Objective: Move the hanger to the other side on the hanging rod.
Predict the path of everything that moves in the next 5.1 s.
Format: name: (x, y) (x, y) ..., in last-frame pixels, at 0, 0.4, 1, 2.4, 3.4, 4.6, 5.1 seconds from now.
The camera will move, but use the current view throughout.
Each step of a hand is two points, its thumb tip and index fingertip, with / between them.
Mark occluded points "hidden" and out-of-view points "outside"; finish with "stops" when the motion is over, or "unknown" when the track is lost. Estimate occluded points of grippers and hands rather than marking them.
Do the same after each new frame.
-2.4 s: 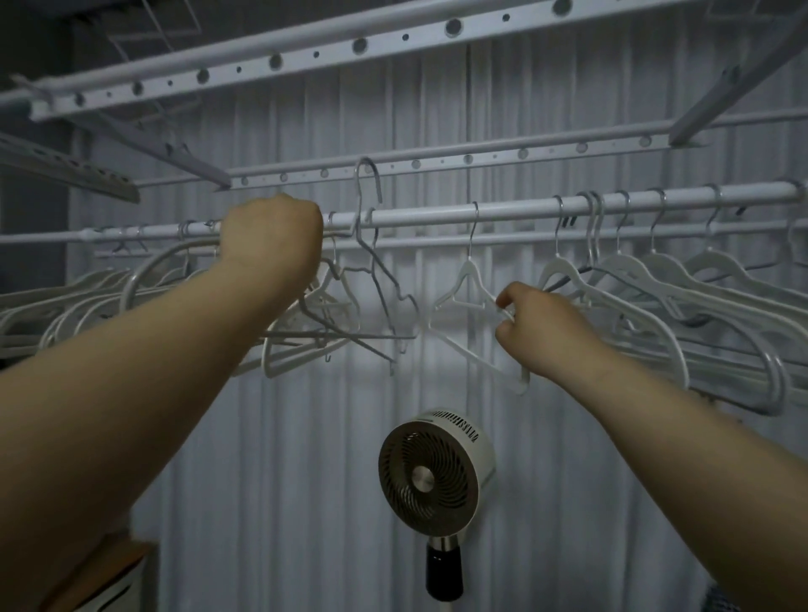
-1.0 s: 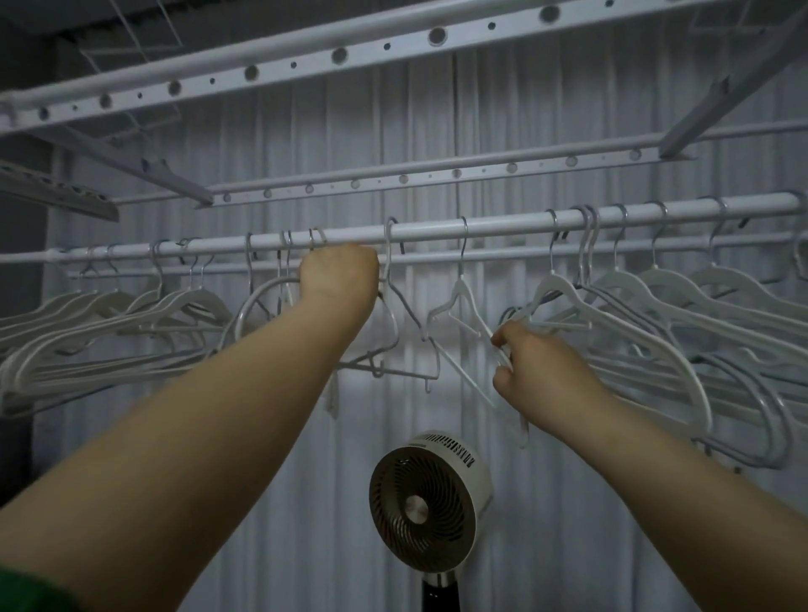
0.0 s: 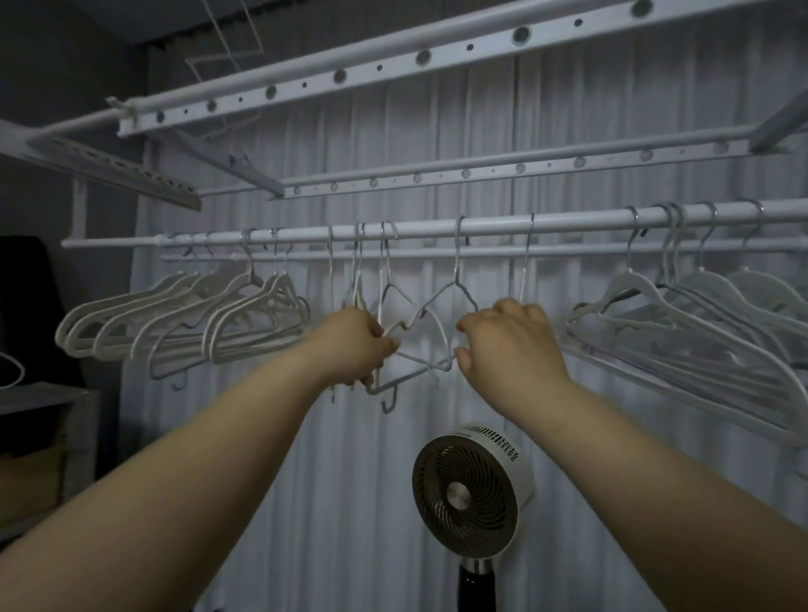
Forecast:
gray wire hanger: (448, 322) (415, 334) (391, 328) (417, 331) (394, 321) (418, 331) (409, 331)
gray wire hanger: (398, 322) (398, 322) (398, 322) (410, 291) (353, 341) (418, 382) (395, 436)
pair of white plastic hangers: (356, 303) (356, 303) (356, 303) (356, 303) (323, 314) (319, 318) (278, 325)
left hand: (399, 334)/(383, 363) (403, 329)/(434, 343) (423, 351)/(432, 350) (427, 301)/(437, 298) (316, 366)/(325, 382) (265, 352)/(294, 316) (253, 414)/(278, 416)
right hand: (459, 335)/(455, 322) (443, 324)/(432, 334) (435, 352)/(423, 359) (497, 334)/(479, 341) (303, 297)/(328, 306) (418, 338)/(421, 344) (451, 350)/(435, 357)

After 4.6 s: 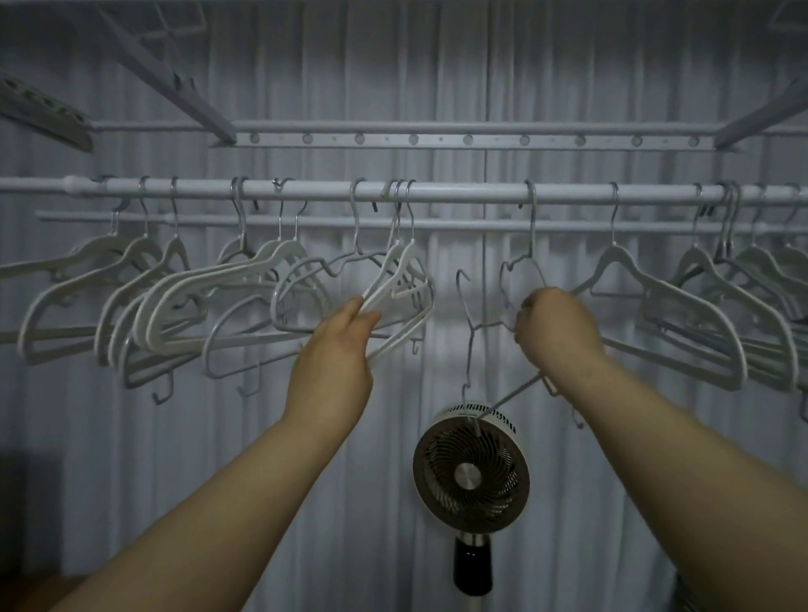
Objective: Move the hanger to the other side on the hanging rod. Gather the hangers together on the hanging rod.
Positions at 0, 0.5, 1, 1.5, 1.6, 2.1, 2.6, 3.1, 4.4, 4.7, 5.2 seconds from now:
gray wire hanger: (530, 309) (569, 309) (602, 318) (602, 318) (610, 319) (569, 309) (546, 310) (599, 314) (585, 303) stops
gray wire hanger: (505, 366) (541, 434) (623, 554) (467, 525) (472, 492) (487, 352) (447, 331) (516, 313) (524, 317) stops
gray wire hanger: (322, 309) (322, 309) (322, 309) (322, 309) (322, 309) (322, 309) (322, 309) (322, 309) (322, 309) (322, 309) (355, 304)
pair of white plastic hangers: (398, 297) (433, 307) (519, 297) (519, 297) (519, 297) (519, 297) (519, 297) (519, 297) (519, 297) (519, 297) (385, 307)
left hand: (341, 342)/(370, 295) (412, 431)/(417, 428) (505, 594)/(483, 530) (389, 452)/(479, 548) (440, 381)/(538, 474) (519, 258)/(551, 275) (481, 260)/(485, 273) (531, 253)/(561, 269) (468, 241)/(459, 249) (333, 270)/(312, 244) (324, 286)/(326, 244)
right hand: (536, 317)/(526, 323) (638, 329)/(616, 338) outside (794, 344)/(784, 355) (775, 332)/(732, 326) (634, 295)/(633, 294) (593, 313)/(597, 334) (651, 311)/(678, 324) (638, 267)/(621, 246) (512, 237)/(495, 224) (365, 290)/(410, 258)

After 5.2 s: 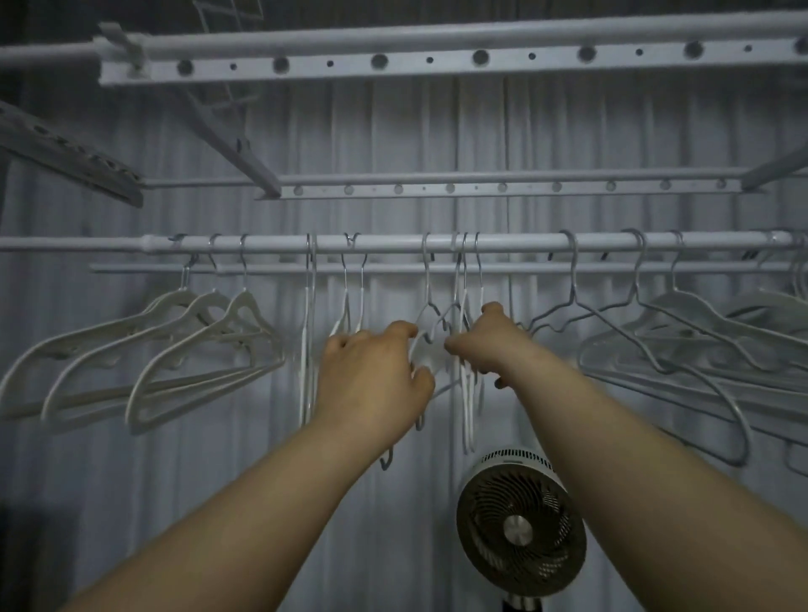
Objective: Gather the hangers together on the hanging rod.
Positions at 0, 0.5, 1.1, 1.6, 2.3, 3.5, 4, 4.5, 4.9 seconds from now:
gray wire hanger: (600, 360) (590, 375) (612, 342) (612, 342) (612, 342) hidden hidden hidden hidden
gray wire hanger: (454, 353) (454, 353) (493, 360) (490, 349) (497, 358) outside outside outside (567, 463)
gray wire hanger: (423, 353) (427, 362) (427, 361) (419, 362) (418, 361) (449, 358) stops
pair of white plastic hangers: (471, 360) (552, 362) (605, 350) (605, 350) (605, 350) (605, 350) (605, 350) (607, 351) (575, 354)
left hand: (426, 343)/(419, 300) (420, 333)/(416, 339) (483, 332)/(467, 320) (417, 391)/(409, 350) (391, 379)/(387, 341) outside/(536, 462) outside (463, 435)/(515, 484) (531, 351)/(509, 376)
right hand: (447, 342)/(483, 308) (555, 342)/(550, 327) (452, 319)/(464, 339) (505, 337)/(505, 345) (513, 348)/(511, 350) outside outside (713, 336)/(685, 318) (670, 369)/(655, 335)

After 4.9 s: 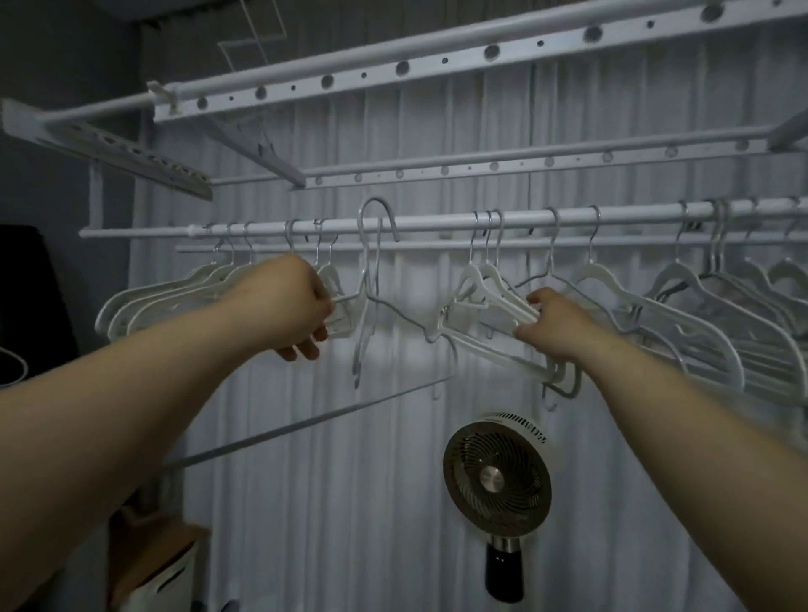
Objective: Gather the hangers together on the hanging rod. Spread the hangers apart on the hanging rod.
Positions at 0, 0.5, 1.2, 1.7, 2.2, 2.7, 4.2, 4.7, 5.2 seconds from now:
gray wire hanger: (341, 366) (382, 326) (407, 302) (411, 313) (410, 326) stops
white plastic hanger: (306, 306) (306, 306) (306, 306) (306, 306) (306, 306) (306, 306) (319, 319) (334, 367) (304, 438)
white plastic hanger: (214, 300) (214, 300) (214, 300) (214, 300) (214, 300) (214, 300) (189, 308) (197, 311) (91, 306)
left hand: (334, 299)/(334, 317) (366, 283)/(367, 303) (394, 276)/(393, 278) (400, 276)/(392, 282) (347, 250)/(342, 267) (201, 259)/(213, 268) (246, 323)/(245, 335) (215, 329)/(226, 328) (194, 435)/(198, 444)
right hand: (510, 326)/(524, 300) (508, 325)/(513, 302) (511, 334)/(513, 308) (513, 335)/(517, 305) (498, 296)/(510, 280) (334, 260)/(336, 252) (326, 302)/(321, 302) (347, 349)/(340, 352) (331, 411)/(322, 416)

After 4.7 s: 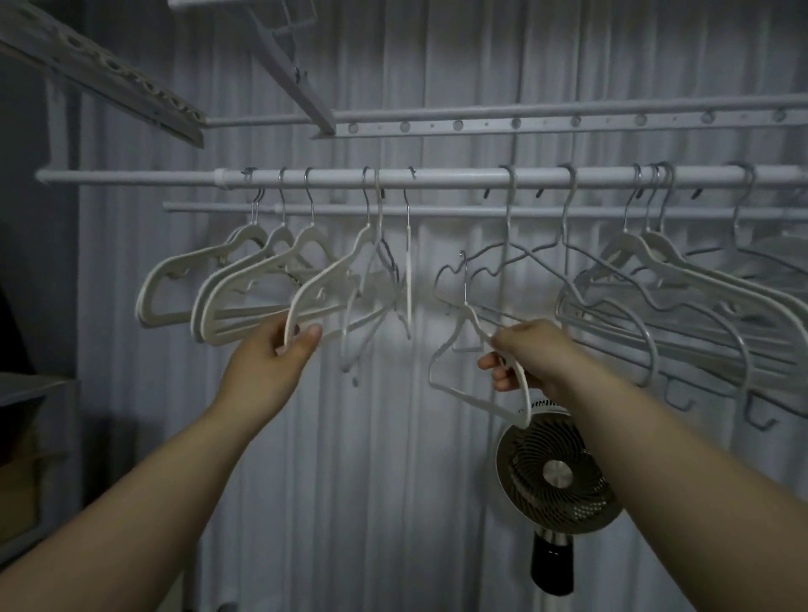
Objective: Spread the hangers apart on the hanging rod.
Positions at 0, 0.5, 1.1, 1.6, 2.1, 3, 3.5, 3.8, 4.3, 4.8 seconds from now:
gray wire hanger: (530, 297) (530, 297) (530, 297) (530, 297) (530, 297) (508, 303) (509, 308) (526, 309) (552, 309) (561, 312)
white plastic hanger: (477, 366) (542, 485) outside outside (276, 562) (397, 343) (400, 303) (430, 278) (441, 260) (455, 278)
white plastic hanger: (341, 288) (342, 269) stops
left hand: (311, 314)/(315, 312) (325, 480)/(339, 495) (402, 558)/(376, 425) outside (140, 478)/(102, 555) (342, 285)/(331, 290) (353, 264)/(345, 271) (389, 245)/(384, 255) (405, 231)/(398, 236) (415, 259)/(421, 275)
right hand: (493, 341)/(480, 345) (583, 446)/(560, 453) unknown

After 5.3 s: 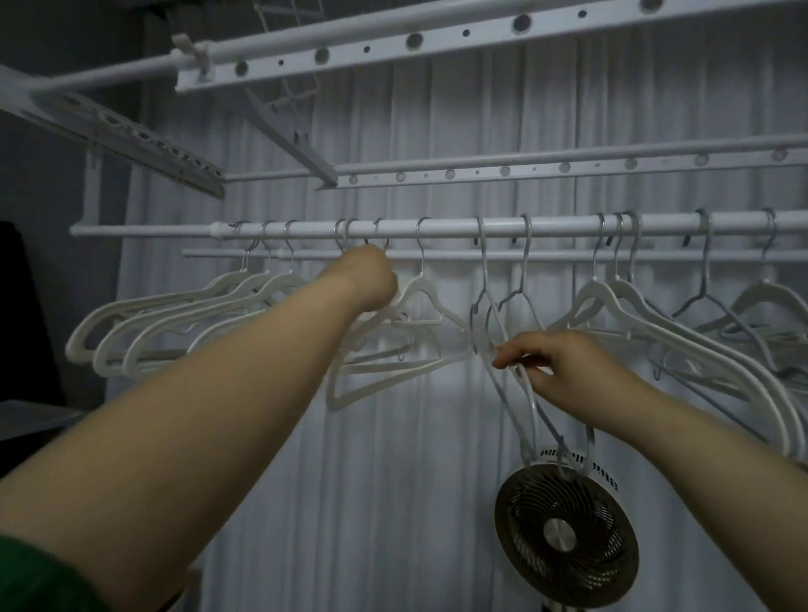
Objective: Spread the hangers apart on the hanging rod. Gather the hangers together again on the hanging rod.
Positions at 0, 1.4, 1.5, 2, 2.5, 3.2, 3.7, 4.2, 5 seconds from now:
gray wire hanger: (543, 372) (442, 339) (452, 335) (471, 334) (487, 349) stops
gray wire hanger: (502, 366) (419, 343) (427, 340) (438, 333) (432, 338) stops
white plastic hanger: (407, 338) (417, 342) (432, 344) (443, 338) (424, 332) (309, 344) stops
white plastic hanger: hidden (308, 328) (309, 327) (330, 344) (303, 413) (141, 500) (110, 569) outside (251, 399)
left hand: (380, 272)/(375, 283) (269, 318)/(276, 313) (273, 318)/(282, 315) (313, 305)/(322, 313) (262, 341)/(265, 364) outside (17, 364)/(45, 362) (72, 259)/(128, 276) (223, 372)/(240, 398)
right hand: (518, 365)/(485, 364) (464, 335)/(460, 327) (478, 333)/(476, 327) (493, 325)/(489, 319) (451, 332)/(456, 305) (275, 400)/(251, 420) (171, 342)/(56, 368) (183, 152)/(88, 188) (336, 281)/(328, 303)

